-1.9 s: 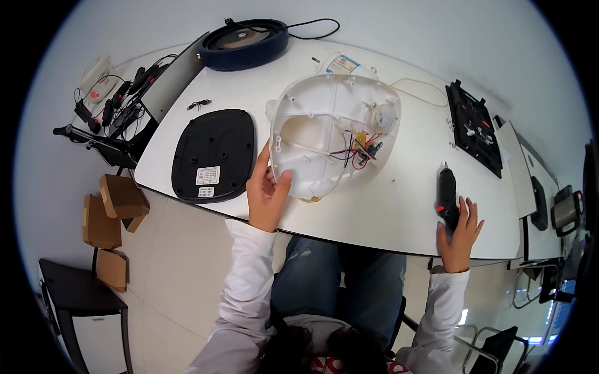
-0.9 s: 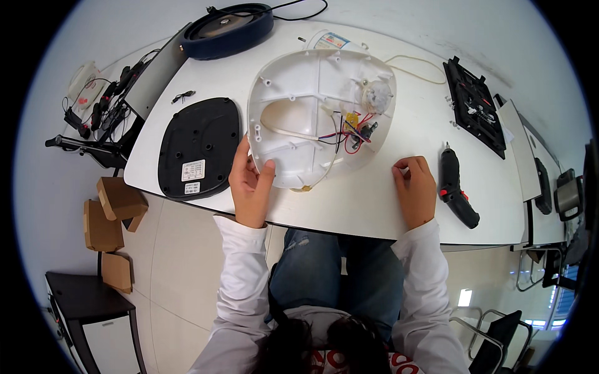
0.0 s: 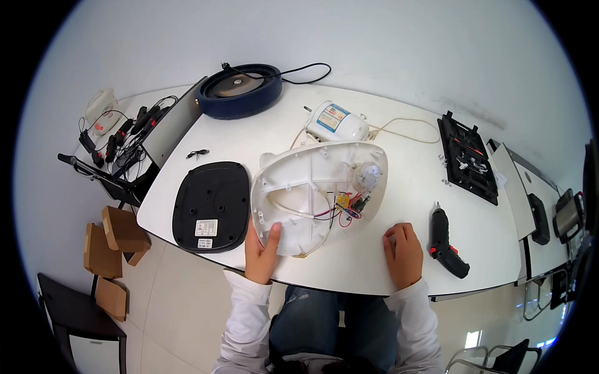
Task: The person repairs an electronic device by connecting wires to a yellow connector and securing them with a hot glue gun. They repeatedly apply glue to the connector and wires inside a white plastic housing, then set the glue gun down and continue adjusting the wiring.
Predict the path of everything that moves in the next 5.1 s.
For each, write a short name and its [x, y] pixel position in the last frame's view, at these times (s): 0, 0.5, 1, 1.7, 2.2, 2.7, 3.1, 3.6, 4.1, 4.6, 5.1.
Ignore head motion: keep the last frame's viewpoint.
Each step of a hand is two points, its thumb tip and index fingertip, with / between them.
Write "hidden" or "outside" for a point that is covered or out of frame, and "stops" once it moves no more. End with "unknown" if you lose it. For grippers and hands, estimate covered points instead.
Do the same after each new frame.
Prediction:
white plastic fan base housing: [314, 194] [309, 183] [306, 155] [310, 168] [309, 171] [324, 173] [342, 189] [342, 193] [341, 199] stops
yellow connector with wires: [343, 200] [337, 185] [328, 140] [335, 165] [335, 168] [354, 167] [369, 193] [370, 196] [367, 200] stops
white power cord with tan clip: [301, 255] [303, 250] [311, 231] [390, 238] [395, 236] [339, 254] [315, 244] [300, 235] [286, 237] stops
left hand: [278, 224]/[265, 203] [269, 216]/[256, 194] [254, 185]/[253, 166] [244, 196]/[251, 176] [250, 218]/[248, 178] [291, 233]/[270, 179] [313, 245]/[290, 195] [280, 221]/[289, 196] [284, 224]/[292, 202] [285, 232]/[287, 203] [288, 242]/[290, 211]
right hand: [387, 239]/[390, 236] [388, 234]/[391, 230] [338, 250]/[337, 244] [393, 251]/[390, 247] [396, 247]/[396, 244] [337, 276]/[339, 269] [310, 262]/[311, 253] [287, 259]/[288, 252] [266, 264]/[270, 258] [263, 258]/[262, 229] [279, 278]/[277, 274]

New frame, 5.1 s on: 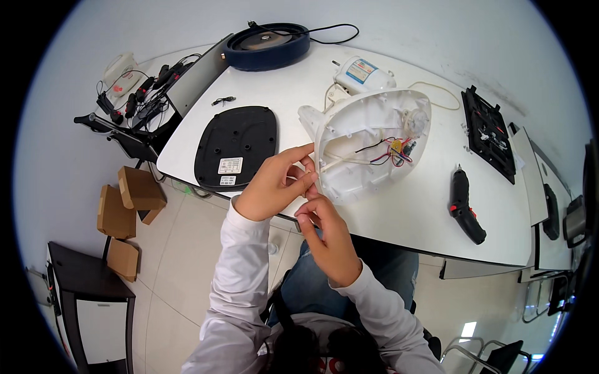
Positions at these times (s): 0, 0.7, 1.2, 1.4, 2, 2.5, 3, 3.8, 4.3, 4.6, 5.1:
white power cord with tan clip: [314, 174] [305, 171] [304, 172] [304, 174] [305, 177] [305, 177] [305, 176] [300, 179] stops
left hand: [315, 179]/[319, 150] [310, 178]/[314, 150] [310, 180]/[313, 151] [309, 181]/[313, 150] [321, 175]/[313, 155] [321, 173]/[311, 154] [319, 176]/[311, 155] [313, 175]/[306, 159] stops
right hand: [302, 217]/[301, 213] [339, 220]/[337, 214] [334, 198]/[338, 194] [329, 199]/[335, 195] [332, 195]/[334, 190] [339, 193]/[340, 187] [336, 192]/[338, 188] [328, 189]/[333, 183] [328, 188]/[331, 181] [336, 198]/[339, 190] [341, 206]/[345, 199]

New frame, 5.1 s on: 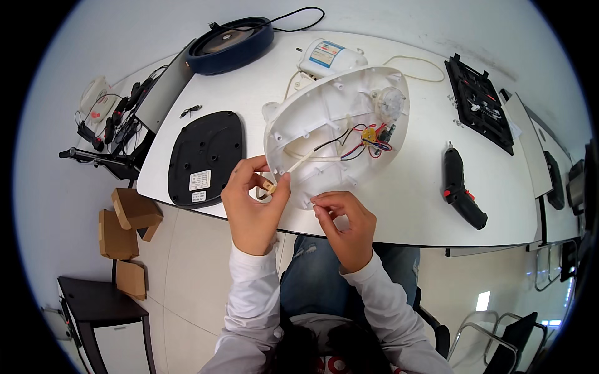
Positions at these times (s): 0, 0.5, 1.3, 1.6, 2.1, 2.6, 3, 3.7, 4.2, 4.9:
white plastic fan base housing: [335, 132] [336, 133] [335, 132] [335, 133] [335, 133] [334, 132] [331, 133] [321, 137] stops
black and red cordless screwdriver: [458, 188] [458, 188] [458, 188] [458, 188] [458, 188] [458, 188] [458, 188] [454, 186] [453, 184] [499, 187]
yellow connector with wires: [369, 135] [369, 136] [368, 135] [367, 135] [367, 135] [366, 136] [360, 139] [344, 143] [339, 142] [338, 142]
white power cord with tan clip: [270, 188] [268, 188] [266, 189] [266, 189] [265, 191] [264, 191] [260, 195] [253, 200] stops
left hand: [285, 178]/[272, 165] [287, 179]/[274, 163] [285, 178]/[272, 166] [285, 179]/[273, 163] [283, 180]/[272, 165] [282, 181]/[271, 168] [275, 182]/[262, 171] [263, 187]/[246, 172] stops
right hand: [317, 208]/[319, 200] [325, 204]/[326, 197] [327, 205]/[329, 196] [330, 204]/[330, 196] [445, 181]/[439, 177] [417, 181]/[412, 175] [413, 180]/[416, 180] [457, 222]/[478, 190] [453, 212]/[466, 188] [509, 212]/[494, 189]

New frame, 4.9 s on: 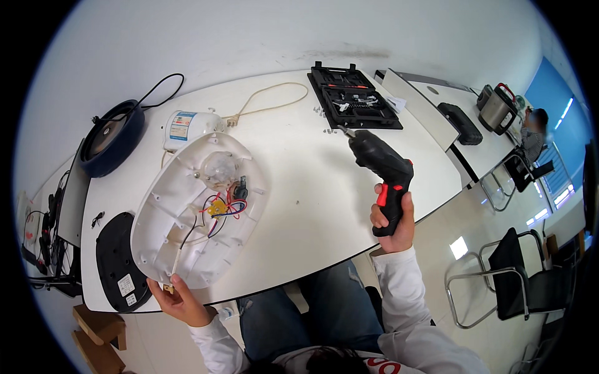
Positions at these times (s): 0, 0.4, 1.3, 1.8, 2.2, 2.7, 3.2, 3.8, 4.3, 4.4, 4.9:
black and red cordless screwdriver: [387, 173] [392, 183] [296, 230] [286, 231] [287, 233] [291, 231] [301, 228] [344, 193] [333, 190] [338, 196] [338, 196]
yellow connector with wires: [217, 208] [230, 202] [228, 200] [225, 198] [225, 198] [226, 199] [239, 215] stops
left hand: [172, 276]/[155, 266] [179, 275]/[161, 269] [184, 272]/[165, 262] [184, 272]/[165, 261] [183, 272]/[168, 263] [183, 272]/[168, 263] [182, 272]/[166, 262] stops
right hand: [409, 190]/[383, 178] [409, 205]/[382, 199] [310, 261]/[315, 215] [301, 264]/[310, 214] [303, 266]/[311, 215] [306, 265]/[314, 216] [321, 264]/[325, 215] [346, 213]/[355, 183] [336, 205]/[334, 176] [315, 216]/[312, 186] [246, 223]/[242, 209]

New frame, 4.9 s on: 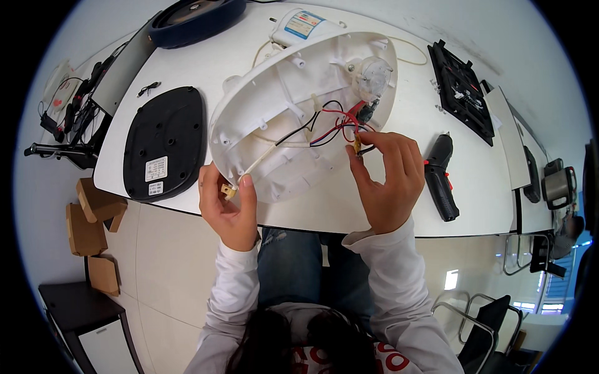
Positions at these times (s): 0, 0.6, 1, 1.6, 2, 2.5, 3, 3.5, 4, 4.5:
yellow connector with wires: [357, 144] [386, 145] [386, 144] [385, 150] [391, 150] [403, 151] [385, 148] [362, 174] [370, 181] [371, 174]
white power cord with tan clip: [228, 192] [226, 192] [225, 190] [221, 189] [221, 189] [222, 186] [222, 186] [224, 186] [240, 188] [246, 183]
left hand: [247, 176]/[226, 154] [245, 174]/[224, 158] [240, 174]/[217, 153] [235, 172]/[214, 150] [236, 172]/[217, 151] [238, 171]/[220, 151] [236, 169]/[216, 148] [237, 169]/[218, 149] [254, 175]/[235, 155] [263, 172]/[241, 148]
right hand: [355, 153]/[367, 136] [382, 149]/[384, 139] [387, 146]/[378, 141] [393, 145]/[380, 145] [403, 150]/[389, 151] [412, 153]/[395, 151] [371, 153]/[381, 143] [372, 187]/[368, 176] [370, 180]/[372, 181] [377, 171]/[379, 168]

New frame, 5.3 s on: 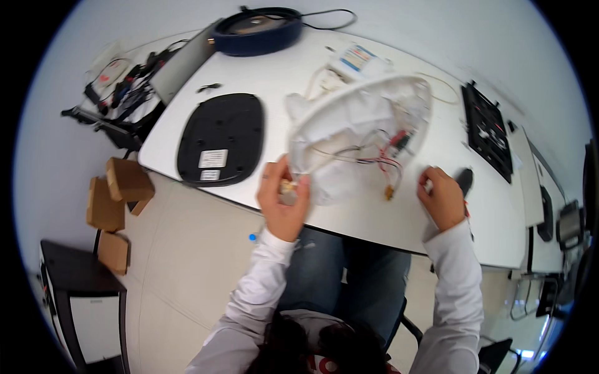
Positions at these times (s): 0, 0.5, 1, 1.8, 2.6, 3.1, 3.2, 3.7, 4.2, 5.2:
yellow connector with wires: [389, 193] [386, 192] [351, 206] [311, 177] [308, 176] [307, 177] [307, 178] [315, 190] [350, 211] [411, 206]
white power cord with tan clip: [288, 187] [285, 185] [284, 184] [283, 187] [283, 186] [284, 186] [283, 187] [286, 186] [277, 186] [276, 186]
left hand: [305, 178]/[290, 155] [302, 177]/[288, 155] [303, 176]/[287, 154] [300, 178]/[287, 154] [292, 183]/[284, 152] [288, 183]/[284, 150] [287, 183]/[283, 151] [299, 185]/[287, 157] [293, 177]/[285, 164] [290, 174]/[282, 163]
right hand: [424, 187]/[426, 182] [391, 203]/[394, 187] [353, 215]/[360, 196] [320, 182]/[319, 176] [318, 183]/[319, 178] [317, 184]/[318, 180] [317, 186]/[318, 182] [326, 195]/[328, 189] [364, 212]/[366, 205] [413, 208]/[408, 198]

